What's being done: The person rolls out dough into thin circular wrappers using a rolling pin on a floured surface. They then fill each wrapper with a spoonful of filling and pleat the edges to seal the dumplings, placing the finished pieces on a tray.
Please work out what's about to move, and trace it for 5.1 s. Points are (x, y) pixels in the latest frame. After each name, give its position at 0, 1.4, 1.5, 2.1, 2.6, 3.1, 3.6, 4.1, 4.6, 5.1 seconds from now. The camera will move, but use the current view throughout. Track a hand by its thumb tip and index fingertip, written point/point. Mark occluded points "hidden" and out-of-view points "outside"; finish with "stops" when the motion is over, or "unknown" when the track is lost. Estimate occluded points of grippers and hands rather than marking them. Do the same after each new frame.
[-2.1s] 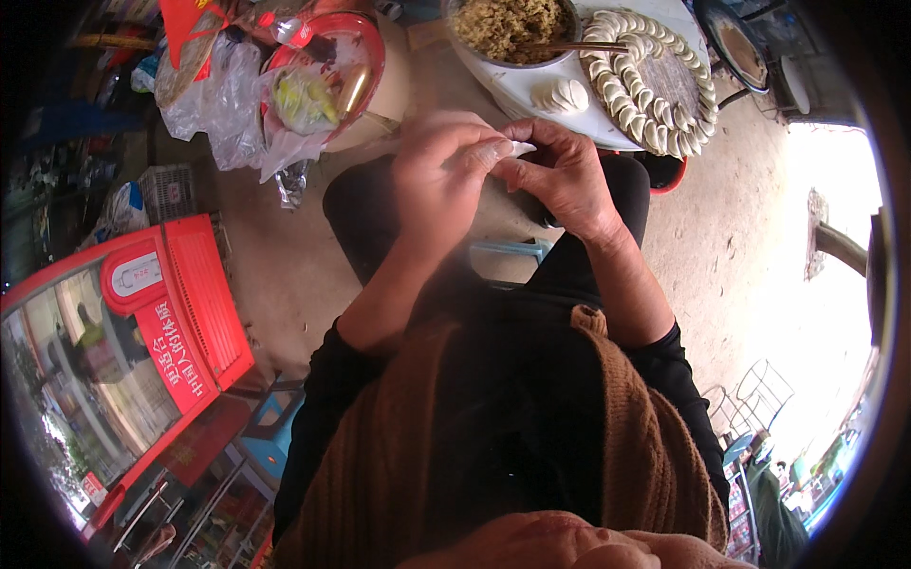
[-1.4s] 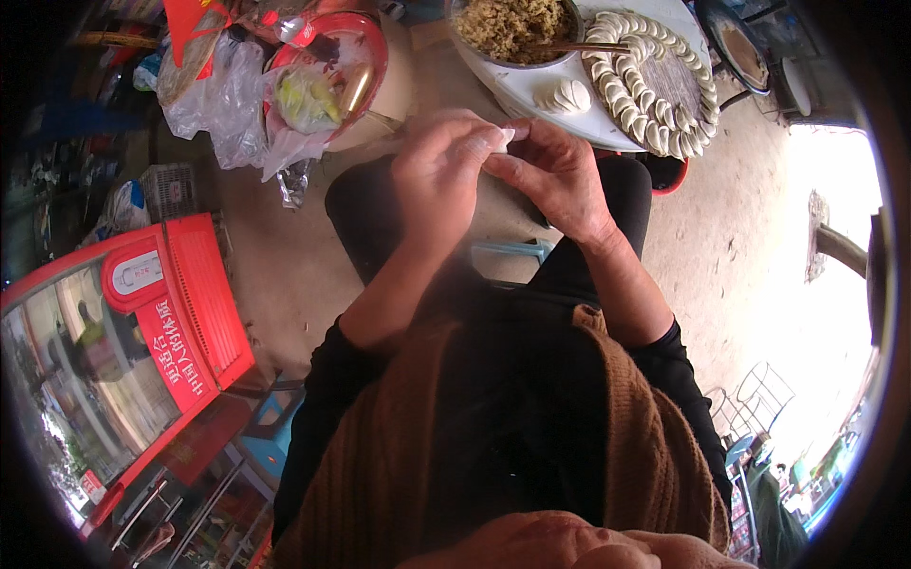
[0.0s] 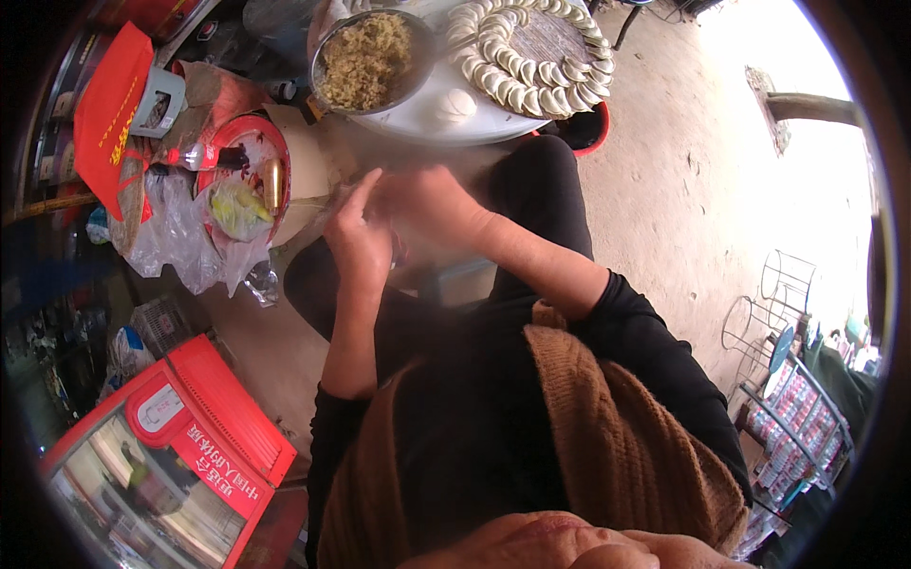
round white dumpling wrapper: (457, 105) (457, 105) (457, 105) (465, 102) (424, 160) (392, 184) (379, 181) (362, 170) (355, 102) (362, 99)
pair of wooden chopsticks: (416, 65) (416, 65) (416, 65) (416, 65) (436, 57) (416, 61) (418, 71) (434, 64) (430, 48) (426, 52)
left hand: (377, 205)/(376, 172) (442, 154)/(439, 135) (446, 136)/(440, 116) (461, 97)/(461, 92) (405, 150)/(405, 140) (371, 179)/(374, 169) (357, 177)/(361, 166) (341, 165)/(347, 154) (336, 97)/(346, 87) (349, 97)/(348, 84)
right hand: (390, 206)/(394, 201) (587, 57)/(591, 62) (585, 58)/(591, 64) (569, 57)/(569, 58) (429, 71)/(427, 58) (420, 61)/(418, 55) (416, 70)/(413, 66) (445, 46)/(434, 59) (471, 22)/(455, 34) (479, 22)/(458, 33)

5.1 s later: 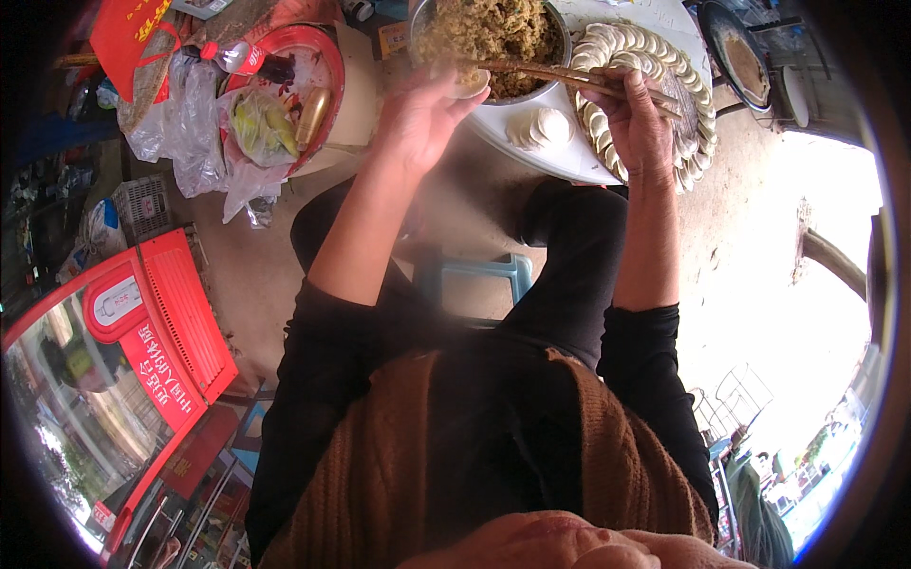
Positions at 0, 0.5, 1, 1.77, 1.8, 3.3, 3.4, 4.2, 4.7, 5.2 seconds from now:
round white dumpling wrapper: (465, 81) (456, 83) (461, 102) hidden hidden (470, 257) (472, 256) (474, 265) stops
pair of wooden chopsticks: (572, 77) (558, 80) (552, 86) stops
left hand: (453, 72)/(455, 52) (437, 72)/(446, 58) (456, 102)/(466, 86) (456, 195)/(496, 183) (459, 198)/(497, 186) (482, 285)/(463, 190) (483, 282)/(469, 207) (481, 278)/(476, 229) (470, 288)/(472, 220) (475, 290)/(477, 224)
right hand: (636, 74)/(606, 68) (579, 63)/(566, 67) (556, 95)/(555, 104) (492, 245)/(481, 233) (492, 244)/(481, 233) (501, 260)/(490, 256) (502, 259)/(494, 255) (482, 263)/(486, 230) (500, 277)/(495, 238) (519, 259)/(513, 248)

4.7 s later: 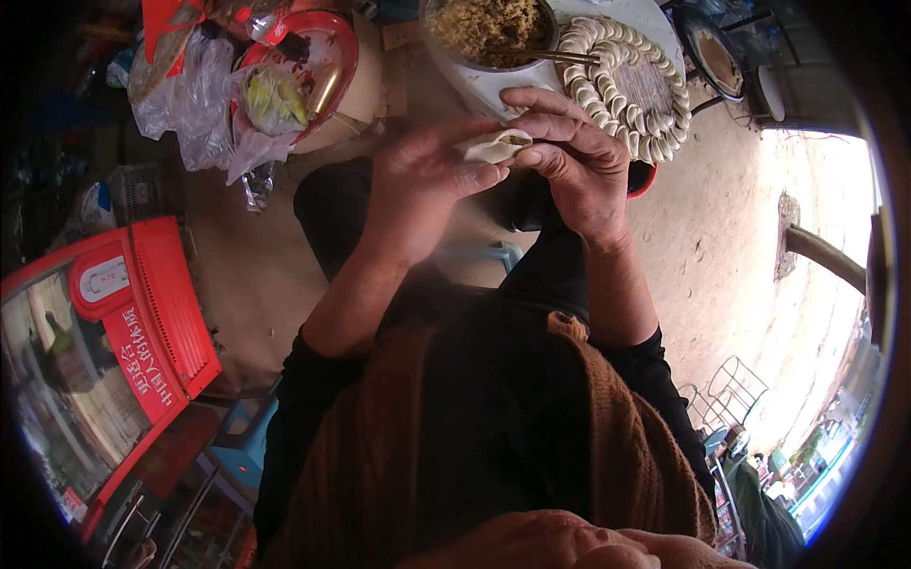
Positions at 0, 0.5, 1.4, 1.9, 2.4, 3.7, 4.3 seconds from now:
left hand: (488, 171)/(489, 119) (493, 173)/(494, 119) (492, 175)/(494, 130) (493, 177)/(495, 135) (491, 174)/(493, 137) (487, 153)/(492, 137) (464, 134)/(466, 129)
right hand: (515, 159)/(510, 122) (531, 140)/(525, 130) (522, 147)/(521, 129) (520, 154)/(521, 144) (511, 168)/(510, 141) (506, 151)/(500, 125) (500, 158)/(488, 142)

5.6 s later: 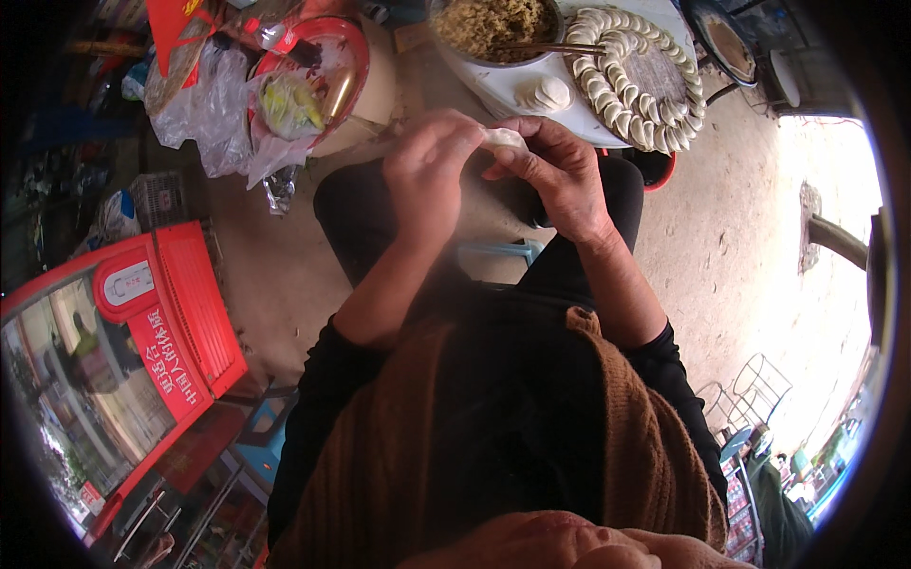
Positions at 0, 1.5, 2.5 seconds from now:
right hand: (505, 153)/(494, 131) (492, 161)/(489, 132) (484, 160)/(479, 146)

